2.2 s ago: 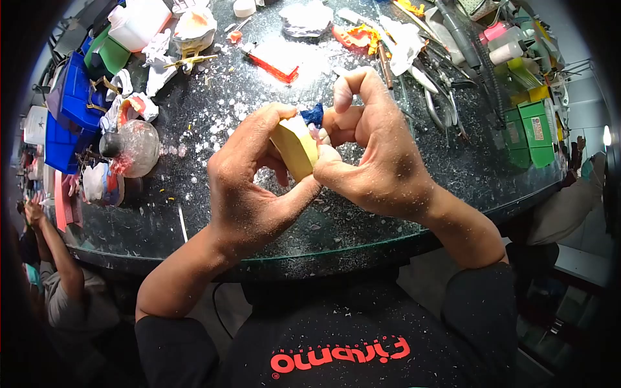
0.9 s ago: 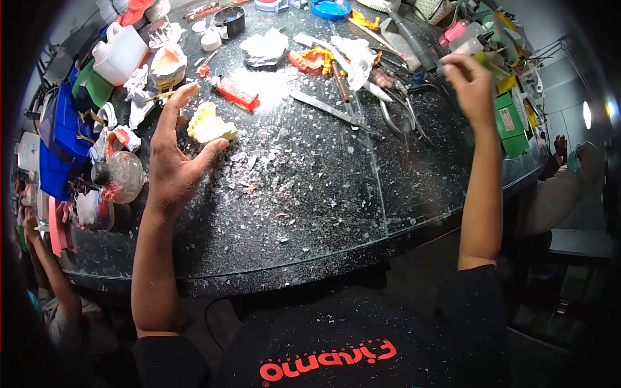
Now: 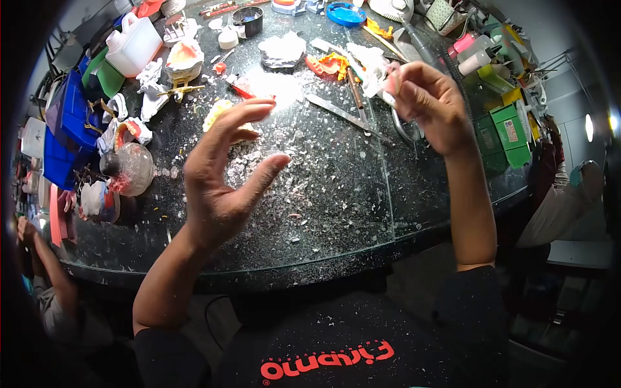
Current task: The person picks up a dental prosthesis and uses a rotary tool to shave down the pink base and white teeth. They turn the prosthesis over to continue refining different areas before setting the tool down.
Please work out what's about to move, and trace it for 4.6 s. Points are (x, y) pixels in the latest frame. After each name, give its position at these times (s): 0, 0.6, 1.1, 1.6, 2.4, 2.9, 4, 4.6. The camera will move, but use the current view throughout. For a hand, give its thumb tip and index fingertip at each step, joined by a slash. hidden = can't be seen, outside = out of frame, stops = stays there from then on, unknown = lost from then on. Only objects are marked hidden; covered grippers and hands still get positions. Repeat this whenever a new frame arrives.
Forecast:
pink partial denture: (391, 82) (299, 141) (272, 150) (279, 152) (278, 156) (277, 170) (284, 172) (283, 171)
metal scalpel: (347, 117) (347, 117) (337, 104) (363, 134) (352, 197) (356, 211) (382, 168) (370, 153)
left hand: (283, 160)/(267, 110) (278, 149)/(273, 129) (260, 150)/(256, 140) (267, 157)/(263, 144) (271, 164)/(261, 158) (268, 164)/(260, 158) (275, 167)/(275, 153) (275, 165)/(273, 150)
right hand: (409, 85)/(395, 84) (361, 69)/(353, 84) (345, 110)/(356, 110) (369, 137)/(337, 126) (297, 176)/(297, 164) (304, 185)/(308, 178) (328, 172)/(331, 161) (333, 162)/(330, 149)

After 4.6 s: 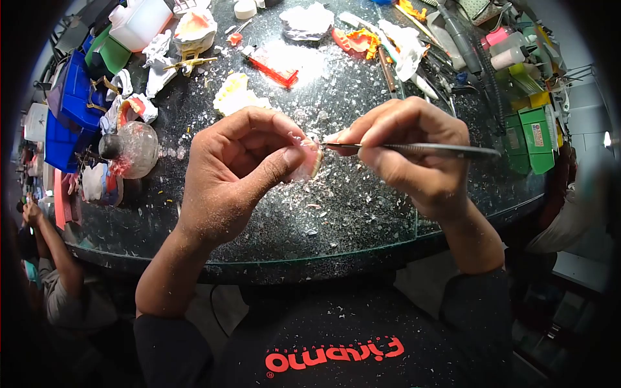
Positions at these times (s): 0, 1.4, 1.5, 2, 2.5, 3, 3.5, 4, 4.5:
pink partial denture: (307, 160) (301, 145) (306, 146) (300, 146) (305, 163) (314, 177) (314, 163) (302, 153) (309, 177)
metal scalpel: (412, 149) (431, 124) (423, 148) (388, 214) (379, 224) (398, 235) (397, 214) (387, 222) (397, 251)
left hand: (297, 154)/(295, 134) (289, 142)/(277, 127) (290, 144)/(278, 132) (297, 156)/(288, 153) (299, 159)/(290, 154) (309, 171)/(296, 170) (304, 158)/(293, 156) (296, 160)/(293, 157) (306, 173)/(301, 171)
right hand: (368, 155)/(366, 140) (388, 128)/(374, 103) (376, 142)/(365, 121) (323, 170)/(318, 162) (326, 179)/(331, 173) (342, 184)/(348, 169) (336, 168)/(342, 166) (319, 174)/(324, 173) (329, 190)/(342, 190)

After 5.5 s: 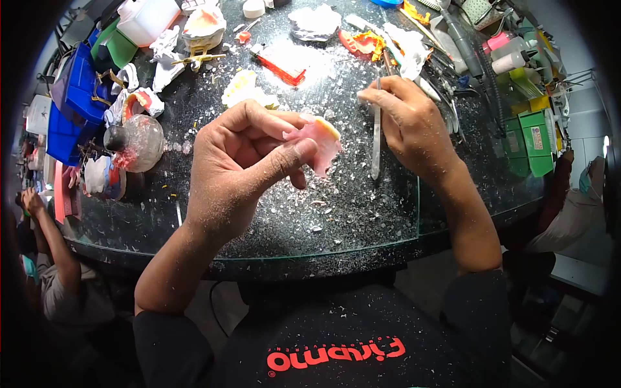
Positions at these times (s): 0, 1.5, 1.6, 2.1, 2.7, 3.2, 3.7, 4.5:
pink partial denture: (320, 144) (311, 142) (312, 143) (330, 155) (334, 158) (335, 161) stops
metal scalpel: (376, 131) (365, 123) stops
rotary handpiece with bur: (468, 45) (471, 9) (459, 37) (379, 141) (377, 142) stops
left hand: (303, 148)/(285, 134) (295, 140)/(299, 119) (295, 139)/(299, 117) (310, 158)/(303, 140) (307, 166)/(303, 144) (311, 170)/(305, 152) (312, 173)/(305, 152) (313, 174)/(310, 152)
right hand: (381, 105)/(369, 92) (453, 7)/(461, 5) (427, 34)/(429, 19) (333, 171)/(391, 145) (331, 171)/(388, 148) (331, 170)/(391, 153) stops

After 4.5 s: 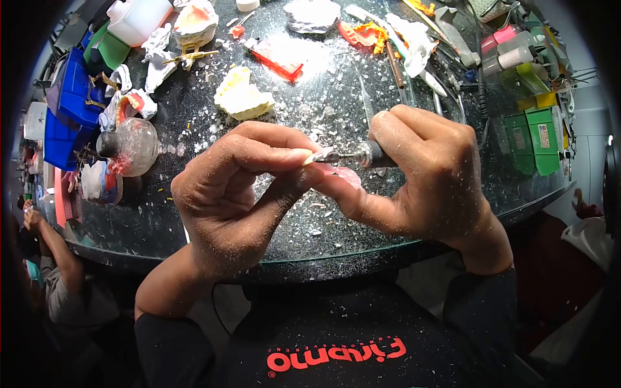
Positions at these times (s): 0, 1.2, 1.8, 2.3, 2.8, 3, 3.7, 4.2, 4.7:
left hand: (309, 183)/(304, 160) (309, 186)/(308, 163) (307, 182)/(299, 162) (311, 186)/(302, 164) (313, 197)/(308, 167) (314, 197)/(310, 166) (311, 191)/(310, 166) (308, 191)/(313, 170) (312, 191)/(308, 167)
right hand: (328, 178)/(396, 162) (330, 179)/(399, 161) (331, 184)/(401, 162) (329, 184)/(398, 165) (338, 189)/(396, 158) (339, 193)/(395, 157) (336, 187)/(398, 161) (336, 189)/(402, 161) (337, 185)/(408, 162)

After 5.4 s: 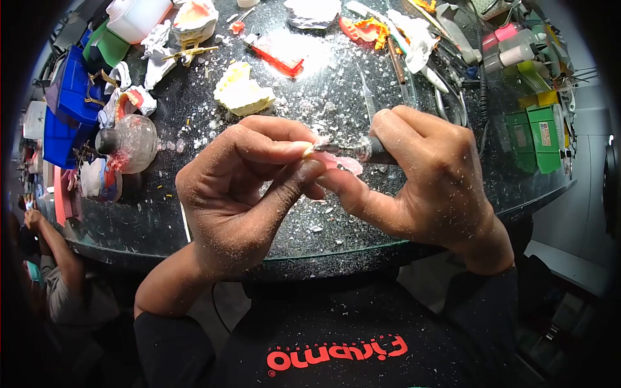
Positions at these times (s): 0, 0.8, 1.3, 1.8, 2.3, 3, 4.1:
pink partial denture: (334, 160) (318, 146) (337, 161) (326, 142) (317, 142) stops
rotary handpiece with bur: (378, 149) (422, 122) (420, 155) (378, 140) (373, 144) (370, 152) (368, 153)
left hand: (311, 173)/(300, 154) (303, 158)/(298, 129) (309, 159)/(333, 132) (309, 164)/(309, 125) (311, 172)/(302, 140) (311, 172)/(298, 137) (313, 177)/(304, 142)
right hand: (329, 182)/(395, 158) (359, 155)/(390, 121) (365, 144)/(367, 135) (326, 188)/(385, 145) (328, 185)/(382, 150) (327, 189)/(379, 159) (328, 189)/(381, 159)

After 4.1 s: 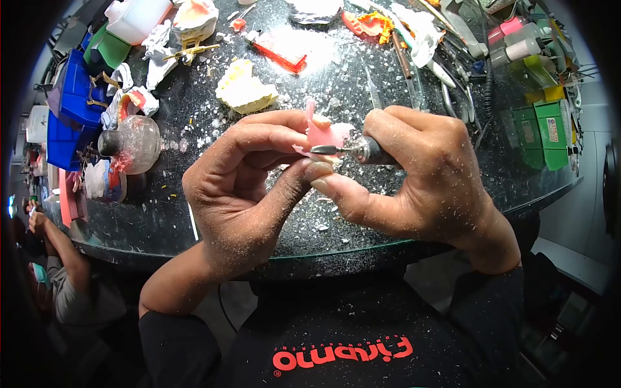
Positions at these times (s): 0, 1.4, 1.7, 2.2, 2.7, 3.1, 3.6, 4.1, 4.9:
pink partial denture: (323, 138) (322, 136) (324, 139) (324, 143) (329, 147) (315, 133) (326, 150) (329, 151) (323, 149)
rotary handpiece with bur: (374, 150) (385, 149) (378, 146) (382, 144) (381, 137) (412, 167) (385, 145) (384, 150) (399, 169)
left hand: (316, 177)/(306, 141) (312, 169)/(295, 137) (318, 174)/(301, 141) (322, 181)/(311, 144) (318, 178)/(311, 145) (318, 175)/(310, 145) (320, 178)/(314, 155) (320, 183)/(318, 156) (334, 186)/(320, 120)
right hand: (333, 188)/(387, 157) (335, 189)/(387, 147) (335, 189)/(386, 153) (338, 188)/(389, 146) (346, 185)/(393, 147) (364, 168)/(358, 141) (334, 199)/(385, 148) (333, 201)/(390, 156) (362, 156)/(349, 144)

